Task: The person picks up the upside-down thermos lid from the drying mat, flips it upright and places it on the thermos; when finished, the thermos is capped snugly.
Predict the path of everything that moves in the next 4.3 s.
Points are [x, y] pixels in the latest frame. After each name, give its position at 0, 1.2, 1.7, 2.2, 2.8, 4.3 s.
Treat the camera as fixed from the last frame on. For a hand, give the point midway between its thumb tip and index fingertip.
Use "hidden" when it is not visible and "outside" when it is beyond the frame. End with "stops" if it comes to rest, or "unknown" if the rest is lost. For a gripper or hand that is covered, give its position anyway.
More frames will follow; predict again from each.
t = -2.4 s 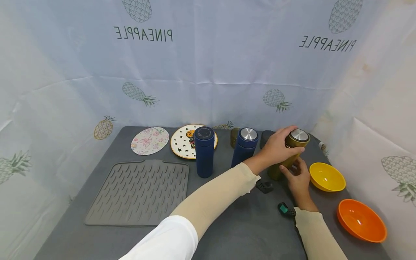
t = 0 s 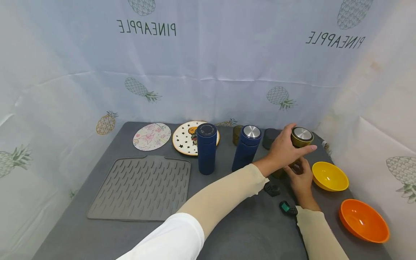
left hand: [307, 134] [305, 137] [303, 136] [301, 137] stops

